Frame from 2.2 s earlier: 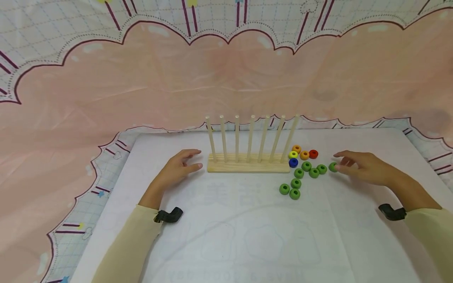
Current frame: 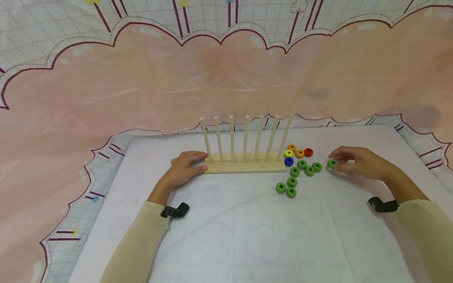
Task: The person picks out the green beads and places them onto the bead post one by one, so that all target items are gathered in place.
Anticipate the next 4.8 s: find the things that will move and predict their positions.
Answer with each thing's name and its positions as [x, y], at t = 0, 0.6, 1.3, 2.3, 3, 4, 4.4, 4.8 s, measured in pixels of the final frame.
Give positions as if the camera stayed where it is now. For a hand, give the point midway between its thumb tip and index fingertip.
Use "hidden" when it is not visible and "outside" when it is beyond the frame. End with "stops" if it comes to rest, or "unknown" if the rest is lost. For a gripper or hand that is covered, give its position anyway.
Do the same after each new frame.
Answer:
green wooden bead: [332, 164] [327, 156] [319, 147] [309, 130] [302, 108] [272, 106] [266, 110] [262, 112]
right hand: [326, 164] [320, 158] [312, 149] [302, 129] [295, 107] [266, 106] [259, 109] [256, 112]

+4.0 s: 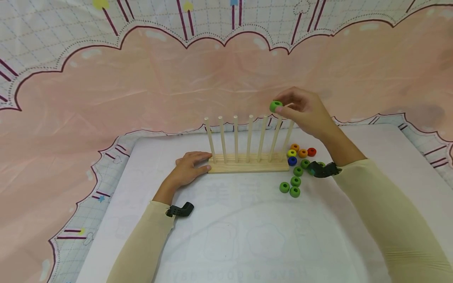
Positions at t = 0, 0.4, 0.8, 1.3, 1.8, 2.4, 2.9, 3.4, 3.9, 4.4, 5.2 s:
green wooden bead: [275, 106] [269, 110] [265, 113] [264, 117] [264, 120] [264, 121] [265, 122] [263, 136] [259, 160] stops
right hand: [269, 106] [263, 109] [260, 112] [258, 117] [258, 120] [259, 121] [259, 122] [259, 122] [259, 120] [272, 118] [288, 146]

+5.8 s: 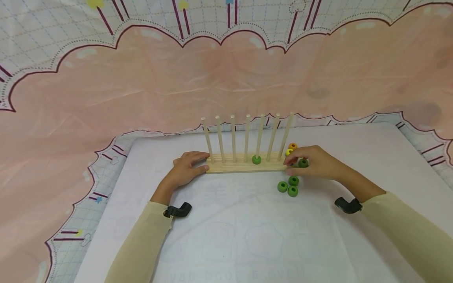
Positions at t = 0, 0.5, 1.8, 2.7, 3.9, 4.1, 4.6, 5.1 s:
green wooden bead: [282, 186] [282, 186] [281, 181] [284, 166] [284, 148] [283, 144] [279, 132] [267, 120]
right hand: [281, 170] [277, 182] [275, 182] [279, 167] [279, 150] [279, 145] [272, 132] [262, 119]

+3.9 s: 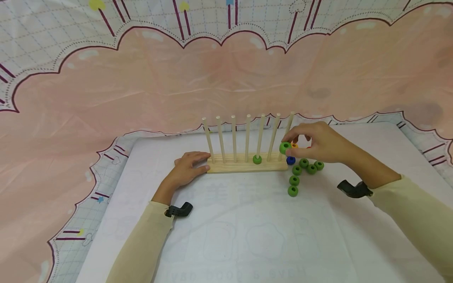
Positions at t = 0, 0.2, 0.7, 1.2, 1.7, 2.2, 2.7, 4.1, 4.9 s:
green wooden bead: [285, 148] [284, 144] [279, 132] [268, 120] [262, 110] [262, 108] [263, 112] [262, 124] [260, 128]
right hand: [280, 150] [279, 145] [273, 132] [262, 120] [257, 110] [256, 107] [257, 113] [256, 125] [256, 125]

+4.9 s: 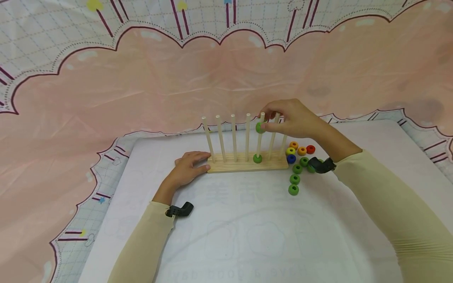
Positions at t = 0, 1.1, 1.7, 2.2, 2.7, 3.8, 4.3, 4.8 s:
green wooden bead: [260, 127] [258, 155] stops
right hand: [256, 124] [264, 118] [292, 121] [310, 133] [315, 145] [316, 160] [314, 163] [313, 165]

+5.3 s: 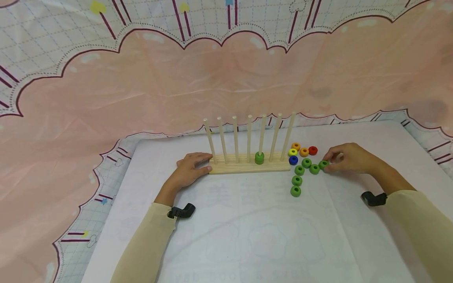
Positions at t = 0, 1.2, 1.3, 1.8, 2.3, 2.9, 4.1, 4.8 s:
green wooden bead: [323, 164] [318, 151] [317, 149] [312, 141] [310, 133] [306, 122] [282, 107] [267, 109]
right hand: [318, 167] [312, 152] [310, 151] [306, 142] [302, 135] [297, 123] [275, 108] [261, 110]

